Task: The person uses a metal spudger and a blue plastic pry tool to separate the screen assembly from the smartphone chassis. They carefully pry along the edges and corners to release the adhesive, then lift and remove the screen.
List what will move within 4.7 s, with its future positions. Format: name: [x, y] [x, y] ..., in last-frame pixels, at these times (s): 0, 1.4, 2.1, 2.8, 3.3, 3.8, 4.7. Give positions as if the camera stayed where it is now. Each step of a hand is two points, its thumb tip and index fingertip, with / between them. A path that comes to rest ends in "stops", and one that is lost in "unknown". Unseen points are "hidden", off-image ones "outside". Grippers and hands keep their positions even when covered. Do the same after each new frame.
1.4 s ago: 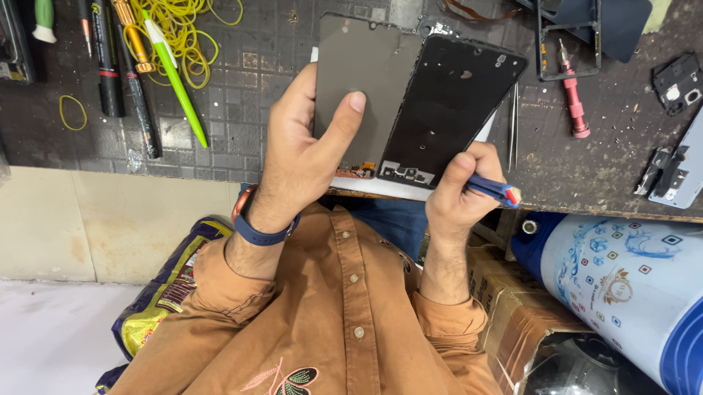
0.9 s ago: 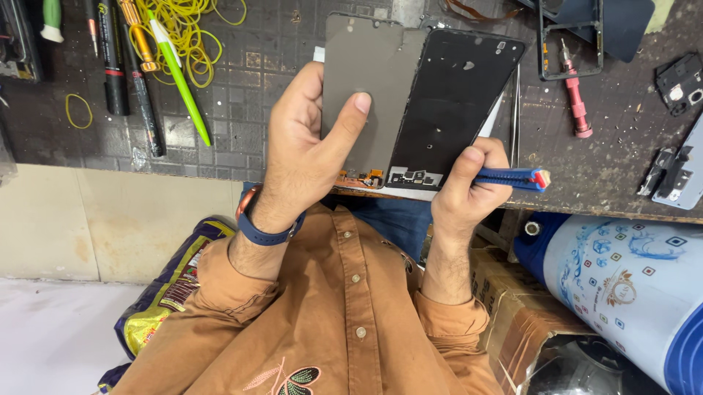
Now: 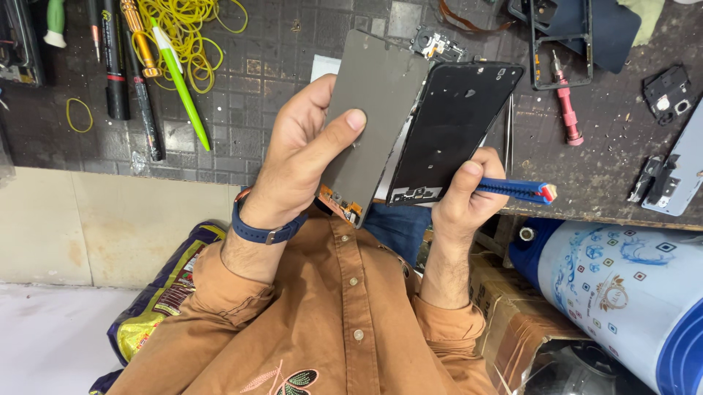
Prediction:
grey screen panel with orange flex cable: [371, 126] outside outside stops
black and silver phone chassis: [450, 132] [498, 126] [482, 124] [447, 129] [427, 131] [395, 139] [388, 132]
blue utility knife: [507, 189] [551, 191] [539, 187] [517, 179] [510, 179] [519, 177] [523, 174]
left hand: [358, 115]/[373, 88] outside [389, 7]/outside [415, 148]/[421, 131] [394, 118]/[418, 111] [372, 125]/[397, 144] [362, 129]/[395, 149]
right hand: [470, 164]/[455, 166] [514, 167]/[480, 149] [499, 167]/[472, 154] [478, 161]/[457, 168] [475, 163]/[453, 172] [485, 163]/[459, 169] [486, 160]/[461, 166]

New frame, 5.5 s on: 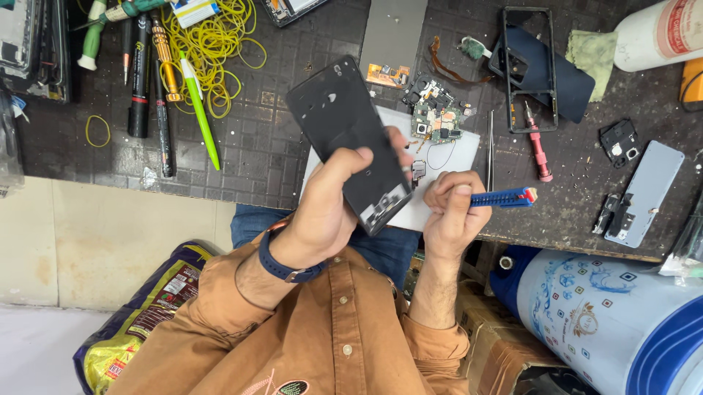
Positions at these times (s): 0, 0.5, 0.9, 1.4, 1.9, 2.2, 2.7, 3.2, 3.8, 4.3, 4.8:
black and silver phone chassis: [349, 145] [392, 177] [379, 155] [379, 155] [381, 156] [383, 155] [402, 172] [387, 182] [344, 162] [389, 187] [409, 209]
blue utility knife: [494, 199] [490, 194] [488, 194] [487, 191] [491, 191] [490, 193] [535, 263] [546, 213] [533, 195] stops
left hand: [365, 150]/[397, 135] [375, 141]/[409, 147] [375, 140]/[390, 132] [368, 134]/[391, 151] [363, 138]/[396, 143] [365, 144]/[380, 128] [401, 188]/[400, 158] [384, 199]/[374, 162] [347, 173]/[338, 141] [385, 199]/[386, 165] [404, 213]/[384, 149]
right hand: [466, 186]/[443, 191] [462, 181]/[441, 188] [460, 181]/[440, 188] [459, 180]/[440, 187] [462, 179]/[442, 186] [464, 185]/[445, 192] [500, 241]/[490, 214] [488, 219]/[495, 196] [529, 209]/[542, 197] [436, 241]/[463, 201] [418, 234]/[438, 226]

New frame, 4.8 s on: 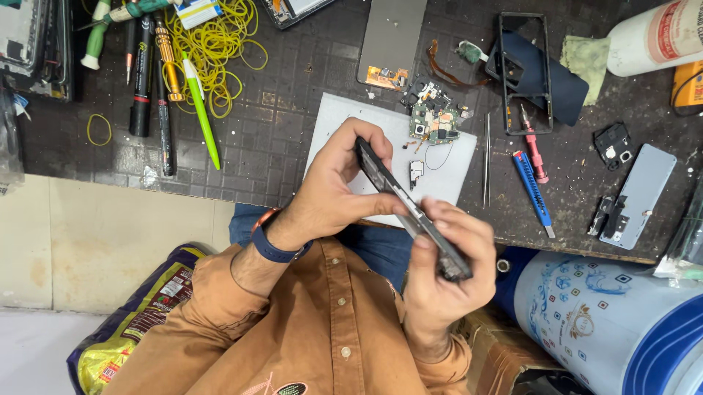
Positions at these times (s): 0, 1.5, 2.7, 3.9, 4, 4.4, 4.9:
black and silver phone chassis: [411, 208] [417, 195] [415, 208] [357, 212] [358, 240] [378, 248] [376, 259]
left hand: [405, 212]/[386, 150] [403, 182]/[376, 134] [363, 197]/[358, 189] [281, 66]/[340, 153] [288, 107]/[335, 178] [375, 192]/[365, 214] [357, 164]/[372, 206]
right hand: [419, 232]/[439, 224] [427, 209]/[451, 191] [451, 199]/[486, 220] [344, 270]/[367, 217] [341, 321]/[367, 226] [393, 270]/[399, 178] [416, 260]/[396, 177]

